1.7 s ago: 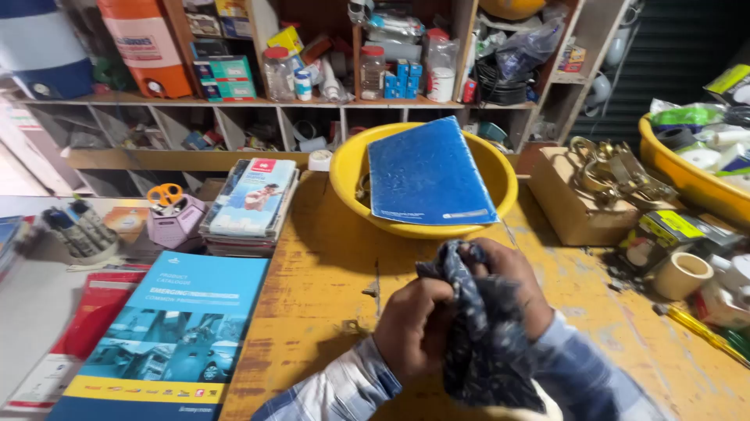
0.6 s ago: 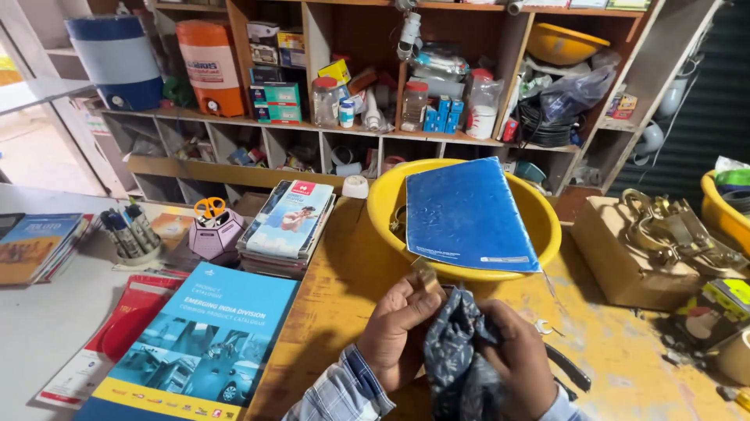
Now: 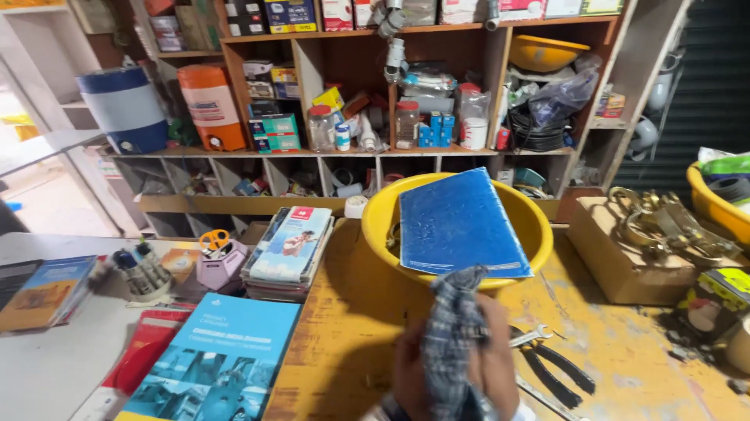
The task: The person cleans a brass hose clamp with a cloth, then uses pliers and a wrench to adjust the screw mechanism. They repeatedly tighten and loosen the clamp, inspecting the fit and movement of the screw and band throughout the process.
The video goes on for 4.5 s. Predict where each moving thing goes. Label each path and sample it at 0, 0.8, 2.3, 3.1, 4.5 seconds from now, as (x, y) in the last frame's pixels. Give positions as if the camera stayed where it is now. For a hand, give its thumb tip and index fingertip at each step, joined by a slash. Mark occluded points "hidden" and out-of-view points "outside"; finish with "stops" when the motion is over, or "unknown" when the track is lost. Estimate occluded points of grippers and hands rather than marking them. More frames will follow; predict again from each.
dark blue patterned cloth: (455, 345) (474, 363) (443, 366) (469, 356) (498, 403)
left hand: (447, 335)/(454, 320) (448, 330)/(458, 321) (388, 289)/(391, 281) (450, 351)/(458, 333) (447, 326)/(440, 328)
right hand: (453, 318)/(467, 296) (474, 347)/(494, 315) (472, 373)/(453, 346) (474, 336)/(479, 290) (497, 384)/(499, 320)

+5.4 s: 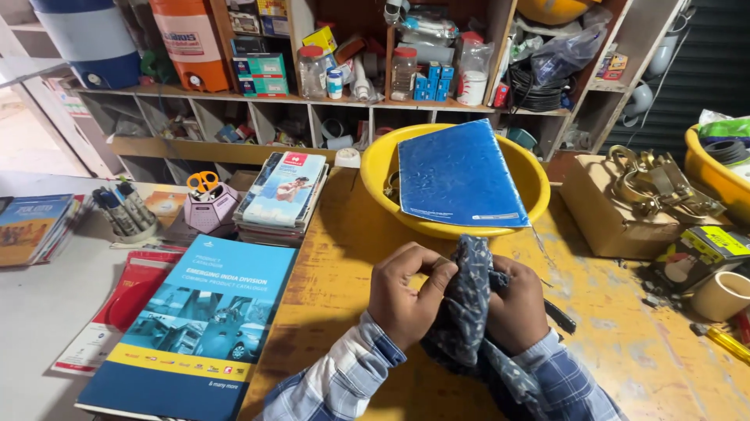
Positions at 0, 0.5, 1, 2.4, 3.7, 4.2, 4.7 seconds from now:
dark blue patterned cloth: (471, 310) (475, 326) (615, 309) (484, 365) (473, 329) (556, 299) (538, 308)
short curved brass clamp half: (438, 256) (448, 253) (382, 290) hidden hidden (395, 302) (395, 302)
long double-curved brass clamp band: hidden hidden (414, 322) (470, 273) (425, 311) (413, 242) (456, 313)
left hand: (453, 265)/(442, 269) (435, 251)/(431, 247) (380, 254)/(366, 249) (478, 295)/(492, 250) (424, 323)/(424, 318) (383, 292)/(383, 286) (462, 342)/(463, 357)
right hand: (468, 278)/(471, 265) (464, 305)/(459, 281) (659, 270)/(657, 262) (473, 303)/(464, 298) (489, 326)/(487, 296) (602, 268)/(586, 273) (609, 252)/(564, 241)

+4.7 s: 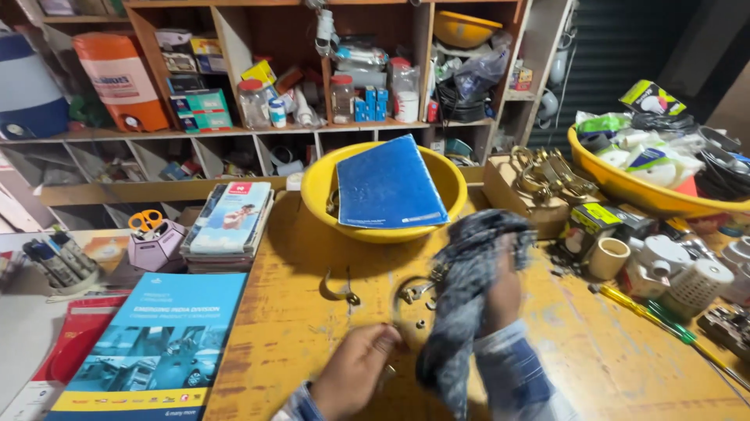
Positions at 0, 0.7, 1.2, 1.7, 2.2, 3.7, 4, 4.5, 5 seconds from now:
dark blue patterned cloth: (463, 292) (445, 307) (431, 320) (420, 356) (415, 366) (404, 371) (402, 370) (394, 353) (462, 311)
long double-curved brass clamp band: (401, 310) (438, 292) (393, 310) (386, 275) (388, 312) (372, 313) (372, 321) (351, 329) (437, 246)
left hand: (396, 330)/(402, 345) (397, 331)/(396, 324) (373, 271)/(381, 262) (376, 253)/(381, 260) (380, 252)/(380, 278) (353, 236)/(358, 269) (365, 249)/(362, 271) (369, 256)/(381, 279) (406, 288)/(410, 302)
right hand: (510, 235)/(477, 232) (432, 295)/(422, 283) (428, 279)/(420, 274) (385, 311)/(379, 300) (374, 339)/(371, 338) (383, 361)/(376, 357) (391, 358)/(381, 358) (365, 344)/(359, 312) (448, 251)/(440, 231)

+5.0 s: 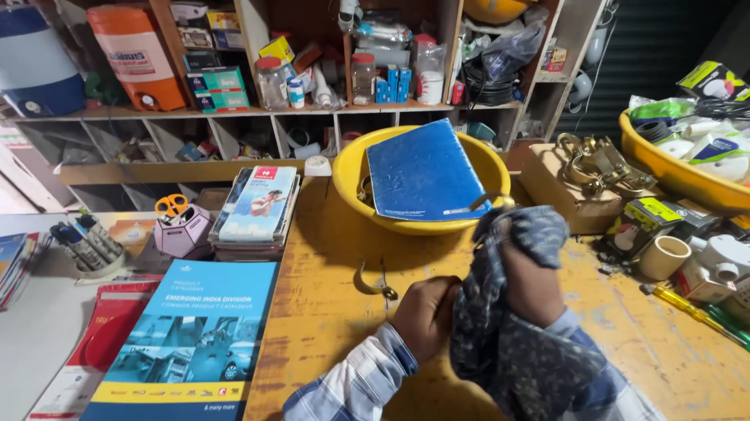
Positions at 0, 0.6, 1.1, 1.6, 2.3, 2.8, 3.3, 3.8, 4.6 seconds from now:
dark blue patterned cloth: (513, 310) (591, 294) (597, 321) stops
short curved brass clamp half: (370, 287) (370, 287) (370, 287) (379, 294) (375, 253) (389, 262) (388, 265) (389, 265) (392, 256)
long double-curved brass clamp band: (480, 240) (428, 228) (483, 309) (487, 275) (429, 271) (407, 280) (404, 281) stops
left hand: (462, 285)/(460, 299) (400, 248)/(418, 284) (451, 305)/(444, 329) (371, 269)/(355, 275) (369, 238)/(368, 233) (387, 245)/(385, 242) (385, 247)/(390, 252) (382, 247)/(393, 249) (389, 245)/(400, 251)
right hand: (498, 246)/(488, 224) (556, 290)/(553, 275) (517, 311)/(519, 274) (511, 298)/(492, 282) (442, 289)/(432, 272) (417, 298)/(413, 286) (413, 303)/(411, 291) stops

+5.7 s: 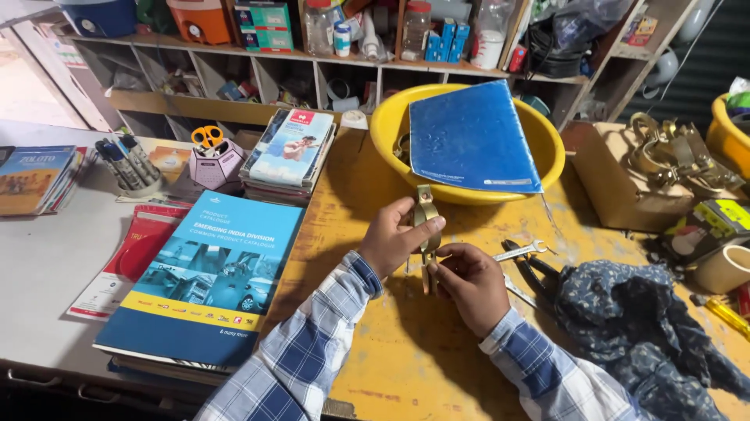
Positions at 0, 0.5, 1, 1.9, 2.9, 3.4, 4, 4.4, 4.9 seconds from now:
short curved brass clamp half: (421, 225) (421, 224) (422, 223) (399, 198) (436, 239) (446, 245) (429, 226) (451, 249) (452, 249)
long double-curved brass clamp band: (428, 243) (429, 243) (429, 242) (405, 221) (441, 257) (464, 253) (436, 245) (467, 255) (464, 262)
left hand: (436, 220)/(434, 215) (441, 226)/(435, 214) (445, 229)/(438, 213) (408, 206)/(407, 176) (462, 260)/(453, 226) (459, 272)/(451, 221) (457, 250)/(431, 203) (471, 282)/(456, 228) (464, 253)/(469, 232)
right hand: (435, 267)/(435, 256) (434, 266)/(436, 257) (434, 266)/(441, 262) (587, 201)/(588, 201) (478, 239)/(480, 227) (468, 243)/(478, 233) (509, 229)/(508, 227) (479, 236)/(473, 219) (479, 234)/(481, 228)

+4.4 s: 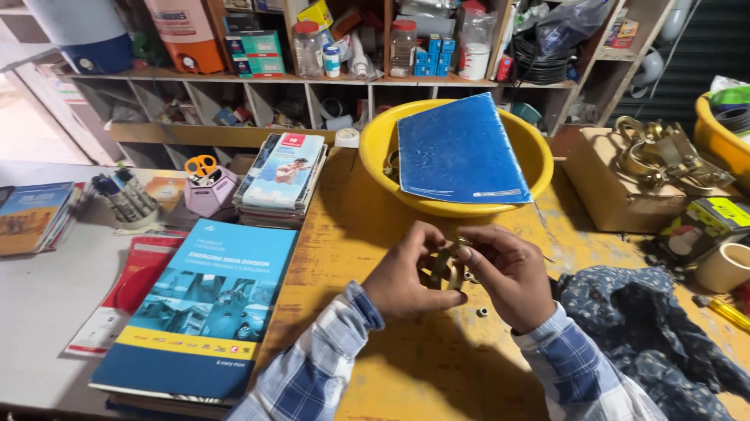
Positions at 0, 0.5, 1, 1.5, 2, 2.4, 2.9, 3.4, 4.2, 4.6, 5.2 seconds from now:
short curved brass clamp half: (438, 267) (439, 266) (441, 256) (391, 242) (403, 250) (401, 259) (394, 242) (394, 259) (410, 269) (406, 267) (405, 265)
long double-curved brass clamp band: (455, 271) (452, 279) (456, 261) (415, 275) (419, 277) (425, 283) (407, 268) (407, 277) (420, 291) stops
small brass bolt: (462, 242) (463, 243) (459, 244) hidden hidden hidden hidden hidden (438, 240) stops
left hand: (460, 299)/(443, 244) (452, 269)/(456, 248) (450, 257)/(453, 253) (383, 217)/(411, 223) (399, 225)/(424, 231) (403, 227)/(425, 233) (388, 215)/(410, 225) (396, 224)/(417, 229) (413, 233)/(421, 241) stops
right hand: (465, 251)/(459, 234) (466, 250)/(467, 242) (461, 252)/(463, 248) (442, 266)/(443, 263) (416, 297)/(410, 290) (417, 299)/(405, 271) (493, 261)/(492, 255) (454, 249)/(454, 240) (446, 243)/(446, 240) (442, 238)/(443, 234) (450, 252)/(445, 225)

